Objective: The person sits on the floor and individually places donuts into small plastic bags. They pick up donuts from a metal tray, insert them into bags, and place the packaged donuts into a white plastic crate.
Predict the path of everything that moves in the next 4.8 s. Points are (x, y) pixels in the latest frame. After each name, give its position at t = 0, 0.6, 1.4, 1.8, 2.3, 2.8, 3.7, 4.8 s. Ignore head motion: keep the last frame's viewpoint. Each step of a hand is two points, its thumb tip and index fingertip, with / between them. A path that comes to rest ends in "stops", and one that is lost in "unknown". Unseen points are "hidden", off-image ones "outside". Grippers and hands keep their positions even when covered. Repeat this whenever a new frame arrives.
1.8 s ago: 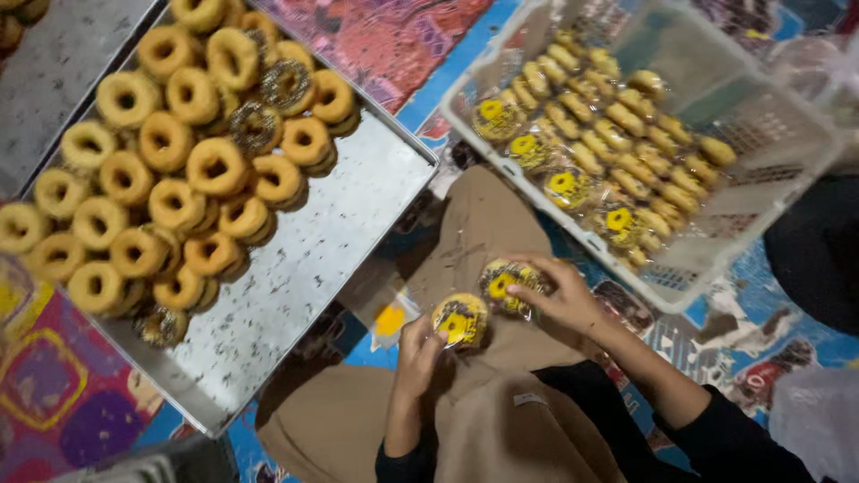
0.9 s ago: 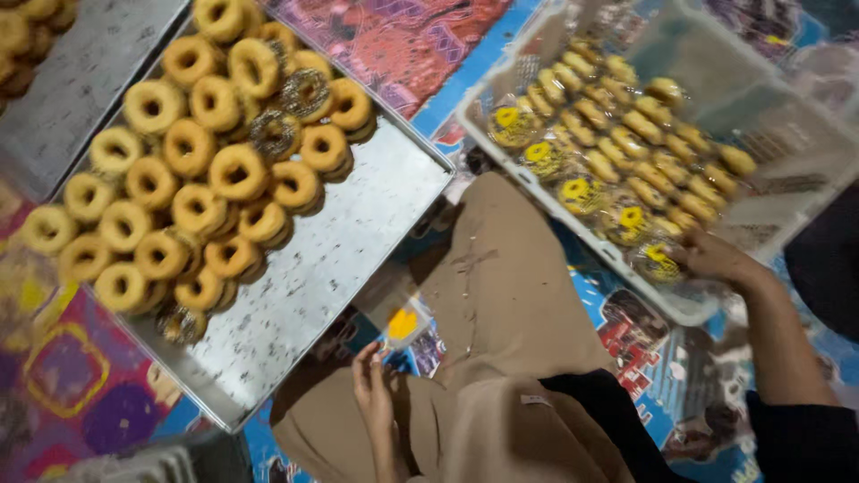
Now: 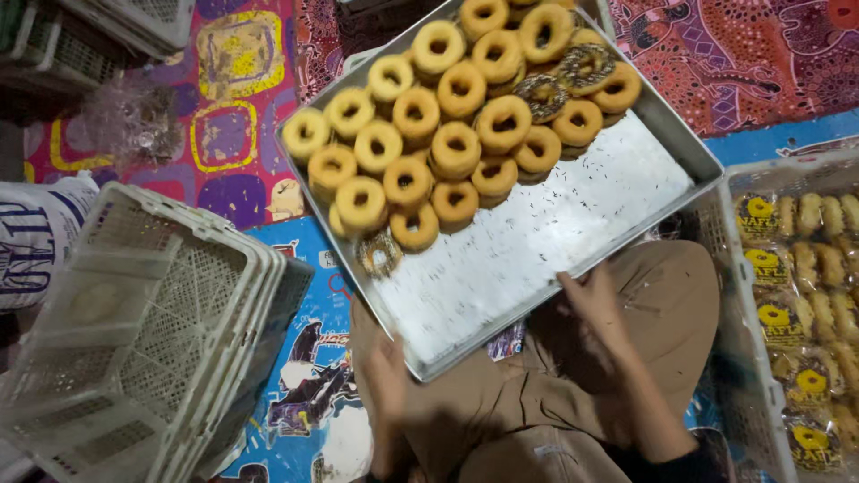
metal donut tray: (499, 174) (465, 152) (473, 172) (472, 173) (486, 130) (475, 136) stops
pale donut with chocolate sprinkles: (306, 131) (306, 131) (306, 131) (306, 131) (306, 131) (306, 131) (306, 131) (625, 158)
clear bag with yellow logo: hidden hidden hidden hidden hidden hidden (485, 287) (454, 291)
left hand: (399, 337)/(394, 330) (289, 333)/(291, 320) (491, 372)/(495, 355) (346, 301)/(323, 299) (385, 252)/(362, 272) (491, 307)/(456, 289) (484, 277)/(468, 275) (431, 285)/(446, 278)
right hand: (557, 269)/(581, 249) (686, 260)/(674, 268) (636, 267)/(603, 252) (612, 313)/(591, 302) (682, 189)/(661, 188) (499, 287)/(497, 281) (491, 252)/(489, 236) (612, 175)/(637, 127)

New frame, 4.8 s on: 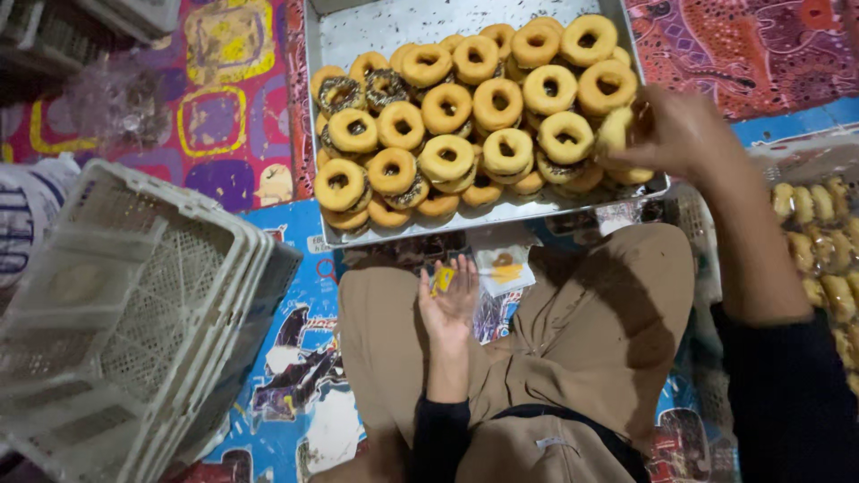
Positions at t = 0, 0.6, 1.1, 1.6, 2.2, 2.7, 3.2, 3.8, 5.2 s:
pale donut with chocolate sprinkles: (621, 137) (463, 274) (501, 347) (496, 356) (488, 368) (425, 319) (468, 363) (406, 326) hidden
chocolate sprinkle donut: hidden (614, 153) (614, 153) (614, 153) (614, 153) (614, 153) (614, 153) (614, 153) (639, 147)
clear bag with yellow logo: (447, 278) (454, 272) (494, 344) (491, 350) (484, 362) (423, 322) (464, 366) (405, 325) hidden
left hand: (423, 271)/(438, 264) (434, 274)/(453, 242) (479, 314)/(494, 307) (489, 351)/(488, 349) (479, 348)/(486, 335) (411, 327)/(416, 306) (416, 332)/(429, 325) (385, 331)/(385, 339) (428, 262)/(441, 259)
right hand: (605, 159)/(630, 113) (481, 310)/(488, 267) (493, 336)/(483, 320) (509, 357)/(492, 333) (488, 353)/(476, 329) (567, 283)/(566, 271) (459, 357)/(461, 293) (438, 320)/(437, 326) (614, 177)/(661, 137)

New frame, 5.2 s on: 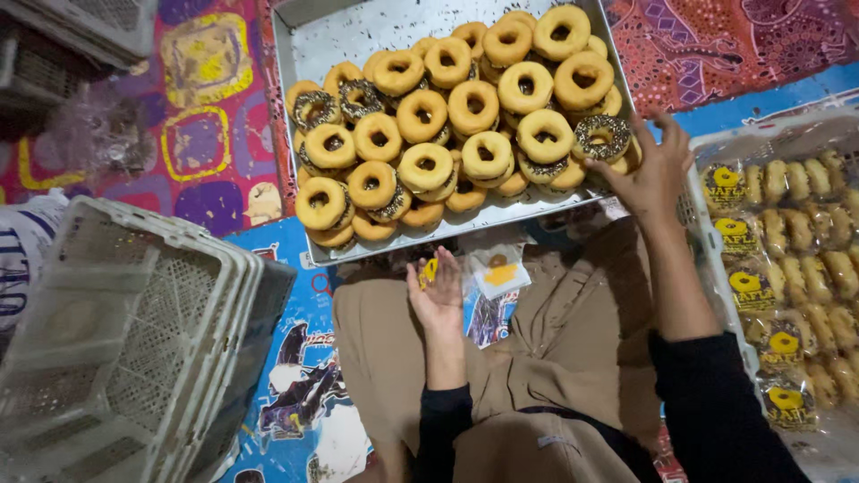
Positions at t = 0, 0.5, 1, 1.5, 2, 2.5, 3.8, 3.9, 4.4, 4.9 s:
chocolate sprinkle donut: (601, 138) (470, 294) (485, 342) (448, 323) (412, 304) (434, 371) (435, 268) stops
pale donut with chocolate sprinkles: (545, 136) (545, 136) (545, 136) (545, 136) (545, 136) (545, 136) (545, 136) (545, 136) (537, 133) (475, 303)
clear bag with yellow logo: (432, 275) (457, 289) (478, 338) (446, 323) (414, 308) (435, 368) (435, 268) stops
clear bag with yellow logo: hidden hidden hidden hidden hidden hidden (497, 248) (533, 241) (428, 278) (431, 280)
left hand: (409, 266)/(422, 263) (420, 280)/(437, 256) (447, 300)/(456, 275) (484, 353)/(475, 359) (400, 351)/(370, 314) (380, 327)/(391, 328) (502, 263)/(508, 258) (528, 281)/(530, 263) (400, 276)/(412, 270) (403, 277)/(429, 252)
right hand: (583, 168)/(627, 124) (478, 317)/(493, 279) (487, 338)/(480, 320) (506, 364)/(479, 335) (467, 338)/(444, 279) (428, 310)/(428, 316) (512, 280)/(507, 264) (529, 278)/(527, 251) (518, 151)/(561, 122) (486, 327)/(494, 283)

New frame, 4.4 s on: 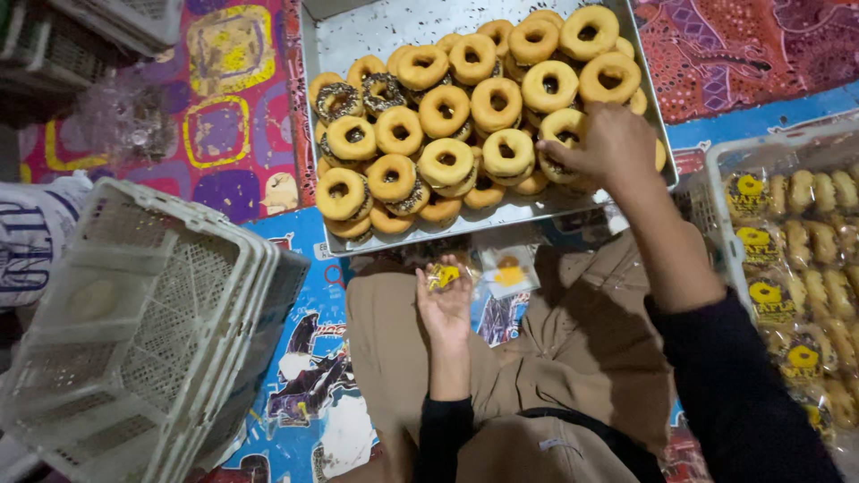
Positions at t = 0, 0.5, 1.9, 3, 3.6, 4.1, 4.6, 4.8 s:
pale donut with chocolate sprinkles: (564, 136) (493, 303) (495, 372) (424, 322) (454, 275) (462, 292) (471, 311) (475, 320)
clear bag with yellow logo: (444, 276) (450, 278) (501, 363) (425, 322) (454, 275) (462, 292) (471, 311) (475, 320)
clear bag with yellow logo: hidden hidden hidden hidden hidden (491, 268) (451, 291) (414, 287)
left hand: (417, 273)/(430, 268) (421, 273)/(448, 250) (475, 350)/(475, 351) (391, 311)/(392, 307) (434, 269)/(423, 270) (492, 271)/(487, 262) (416, 274)/(433, 266) (380, 281)/(396, 269)
right hand: (545, 152)/(590, 125) (504, 327)/(514, 284) (524, 324)/(515, 308) (451, 299)/(450, 304) (496, 255)/(493, 229) (512, 289)/(505, 276) (495, 317)/(498, 284) (545, 187)/(597, 161)

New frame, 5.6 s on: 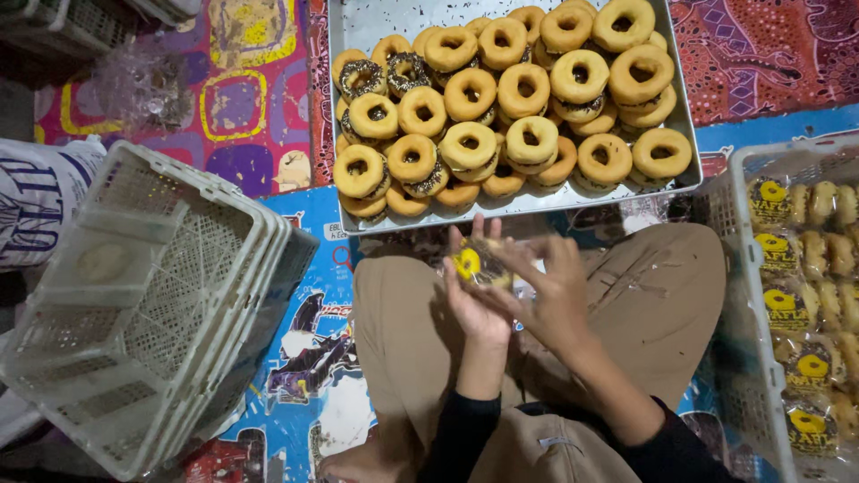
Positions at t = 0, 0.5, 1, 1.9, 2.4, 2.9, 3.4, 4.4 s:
pale donut with chocolate sprinkles: (486, 307) (486, 307) (486, 307) (486, 307) (486, 307) (486, 307) (520, 308) (596, 309)
chocolate sprinkle donut: (486, 266) (503, 341) (489, 343) (463, 347) (426, 305) (463, 307) (553, 301) (582, 322)
clear bag with yellow logo: (486, 307) (486, 307) (486, 307) (486, 307) (486, 307) (486, 307) (520, 308) (596, 309)
clear bag with yellow logo: (475, 264) (500, 333) (487, 338) (461, 347) (425, 307) (460, 310) (553, 301) (581, 323)
left hand: (438, 256)/(451, 227) (484, 300)/(484, 280) (495, 334)/(494, 335) (423, 305)/(443, 309) (410, 321)/(392, 316) (434, 313)/(416, 297) (499, 310)/(499, 281) (558, 260)/(584, 292)
right hand: (493, 291)/(500, 250) (503, 316)/(491, 295) (512, 338)/(490, 314) (454, 332)/(449, 290) (454, 317)/(449, 316) (565, 268)/(566, 243) (555, 307)/(551, 283) (604, 309)/(604, 285)

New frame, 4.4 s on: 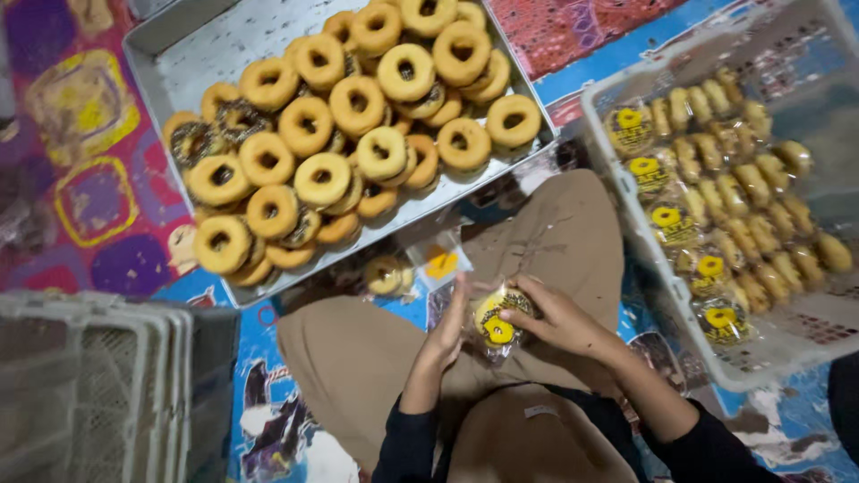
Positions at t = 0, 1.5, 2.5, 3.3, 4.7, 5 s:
pale donut with chocolate sprinkles: (395, 280) (428, 283) (731, 146) hidden hidden hidden
chocolate sprinkle donut: (383, 274) (411, 281) (708, 147) hidden hidden hidden
pale donut with chocolate sprinkles: (507, 309) hidden (727, 95) hidden hidden hidden
chocolate sprinkle donut: (498, 326) (700, 95) (700, 95) hidden hidden hidden
pale donut with chocolate sprinkles: (381, 153) (381, 153) (381, 153) (381, 153) (383, 171) (406, 334)
clear bag with yellow logo: (395, 280) (428, 283) (731, 146) hidden hidden hidden
clear bag with yellow logo: (383, 274) (411, 281) (708, 147) hidden hidden hidden
clear bag with yellow logo: (507, 309) hidden (727, 95) hidden hidden hidden
clear bag with yellow logo: (498, 326) (700, 95) (700, 95) hidden hidden hidden
clear bag with yellow logo: hidden hidden hidden (424, 275) (343, 329) (348, 330)
left hand: (457, 275)/(497, 290) (422, 307)/(410, 268) (340, 311)/(375, 288) (431, 290)/(407, 271) (315, 332)/(325, 315) (321, 329)/(324, 308)

